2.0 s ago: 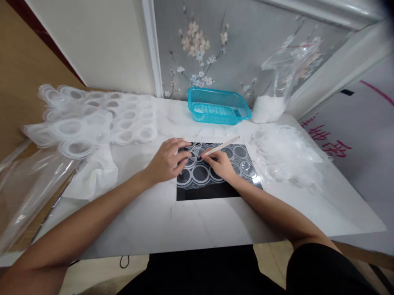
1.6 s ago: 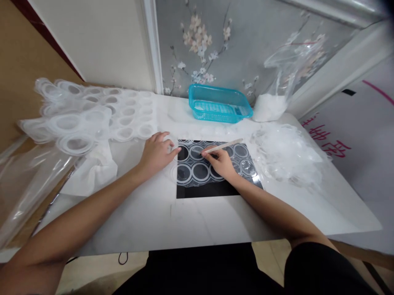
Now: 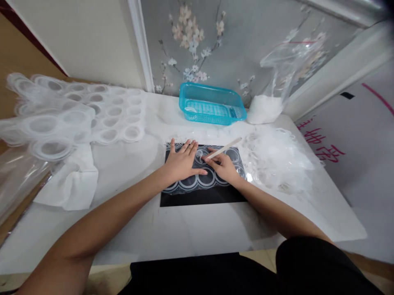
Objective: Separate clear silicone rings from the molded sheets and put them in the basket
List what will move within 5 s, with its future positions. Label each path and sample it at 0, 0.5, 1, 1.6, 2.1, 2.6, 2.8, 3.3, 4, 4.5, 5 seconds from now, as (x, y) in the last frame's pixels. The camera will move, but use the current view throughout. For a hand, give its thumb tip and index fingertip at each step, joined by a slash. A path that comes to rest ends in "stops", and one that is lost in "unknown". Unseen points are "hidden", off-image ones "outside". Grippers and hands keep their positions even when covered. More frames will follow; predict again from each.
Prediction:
flat white stick tool: (223, 149) (238, 129) (232, 155) (236, 156) (255, 153) (243, 160) (274, 128) (265, 175) (256, 183) (261, 172) (239, 176)
left hand: (207, 170)/(197, 142) (206, 174)/(196, 143) (222, 168)/(214, 144) (220, 169)/(213, 143) (226, 167)/(217, 142) (235, 168)/(228, 143) (236, 169)/(228, 143) (238, 179)/(235, 153) (236, 179)/(235, 153) (235, 181)/(232, 151) (225, 183)/(222, 152)
right hand: (205, 158)/(202, 158) (222, 136)/(217, 137) (223, 158)/(220, 159) (222, 161)/(217, 161) (239, 155)/(234, 156) (236, 157)/(231, 157) (259, 133)/(254, 132) (246, 175)/(241, 177) (241, 179)/(236, 178) (247, 168)/(240, 169) (229, 179)/(223, 179)

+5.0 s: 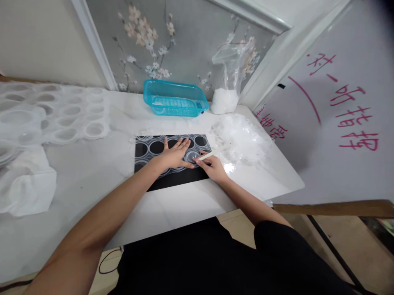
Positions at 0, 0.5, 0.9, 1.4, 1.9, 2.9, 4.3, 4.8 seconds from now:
flat white stick tool: (205, 157) (199, 168) (204, 152) (195, 155) (187, 164) (170, 183) (148, 184) (258, 119)
left hand: (195, 166)/(191, 140) (194, 166)/(192, 139) (187, 168)/(182, 140) (179, 172)/(174, 141) (179, 172)/(173, 140) (162, 178)/(159, 145) (145, 182)/(138, 146) (144, 184)/(133, 145)
right hand: (196, 160)/(193, 162) (198, 158)/(193, 158) (188, 153)/(184, 155) (180, 165)/(177, 165) unknown

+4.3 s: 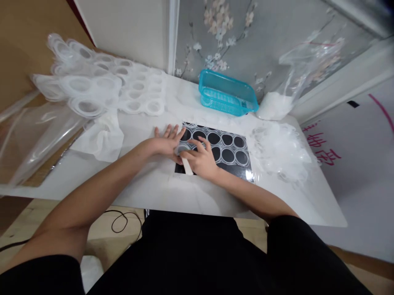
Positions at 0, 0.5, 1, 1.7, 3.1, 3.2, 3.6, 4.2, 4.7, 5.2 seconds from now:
flat white stick tool: (187, 166) (319, 134) (198, 128) (201, 129) (226, 129) (219, 132) (215, 132) (202, 139) (242, 131) (227, 134)
left hand: (183, 163)/(183, 129) (183, 164)/(181, 127) (177, 167)/(182, 143) (177, 167)/(183, 146) (186, 158)/(187, 144) (189, 157)/(191, 141) (190, 160)/(194, 143) (190, 161)/(194, 143) (205, 159)/(206, 139) (208, 158)/(209, 143)
right hand: (187, 151)/(181, 153) (293, 140)/(294, 140) (187, 135)/(186, 137) (185, 139)/(183, 140) (209, 131)/(206, 134) (203, 138)/(200, 140) (198, 138)/(197, 139) (198, 136)/(194, 136) (222, 132)/(219, 135) (212, 137)/(209, 138)

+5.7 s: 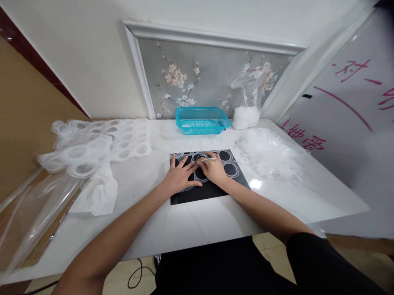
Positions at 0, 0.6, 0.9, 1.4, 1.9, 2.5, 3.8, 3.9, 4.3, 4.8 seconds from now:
flat white stick tool: (207, 160) (222, 153) (223, 153) (221, 157) (243, 140) (232, 148) (238, 165) (239, 165) (236, 170) (260, 147)
left hand: (202, 183)/(199, 165) (215, 181)/(209, 164) (217, 177)/(210, 162) (215, 179)/(210, 163) (218, 173)/(209, 164) (229, 173)/(223, 163) (228, 172)/(224, 162) (227, 171)/(224, 162) (224, 171)/(224, 160) (226, 171)/(222, 159)
right hand: (200, 163)/(196, 164) (214, 157)/(212, 158) (212, 158)/(210, 159) (211, 160)/(208, 162) (240, 137)/(235, 137) (223, 154)/(222, 156) (231, 168)/(229, 172) (231, 167)/(229, 171) (229, 170)/(225, 170) (244, 149)/(240, 151)

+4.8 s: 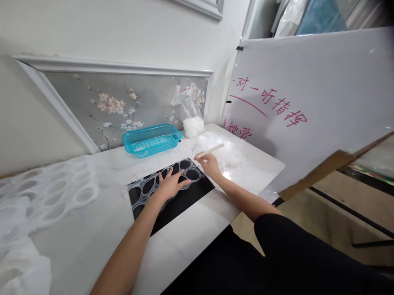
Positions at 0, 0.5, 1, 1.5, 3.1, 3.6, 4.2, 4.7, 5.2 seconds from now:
flat white stick tool: (209, 151) (191, 175) (194, 177) (192, 176) (203, 151) (196, 158) (182, 173) (181, 177) (183, 183)
left hand: (190, 182)/(185, 171) (180, 190)/(180, 174) stops
right hand: (198, 156)/(197, 159) (183, 185)/(181, 186) (183, 186)/(180, 188) (183, 186)/(181, 188) (197, 152)/(196, 153) (197, 152)/(198, 152) (173, 192)/(172, 191) (174, 195)/(172, 195) (175, 195)/(171, 198)

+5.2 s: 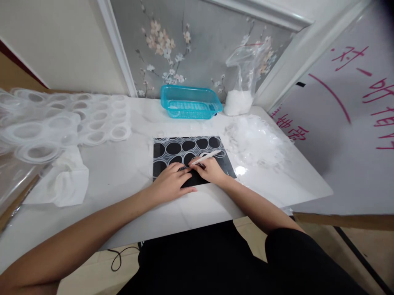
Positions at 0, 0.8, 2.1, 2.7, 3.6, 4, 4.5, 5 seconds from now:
flat white stick tool: (206, 157) (202, 153) (202, 156) (194, 162) (223, 133) (184, 144) (174, 147) (174, 168)
left hand: (196, 190)/(192, 175) (200, 209)/(194, 185) (196, 194)/(187, 176) (192, 198)/(187, 175) (170, 158)/(172, 160) (181, 181)/(172, 173) (189, 194)/(173, 173) (188, 193)/(171, 180)
right hand: (193, 165)/(189, 167) (186, 162)/(185, 162) (185, 166)/(183, 166) (192, 155)/(186, 155) (225, 128)/(227, 127) (174, 153)/(174, 152) (163, 163)/(163, 162) (168, 163)/(161, 162)

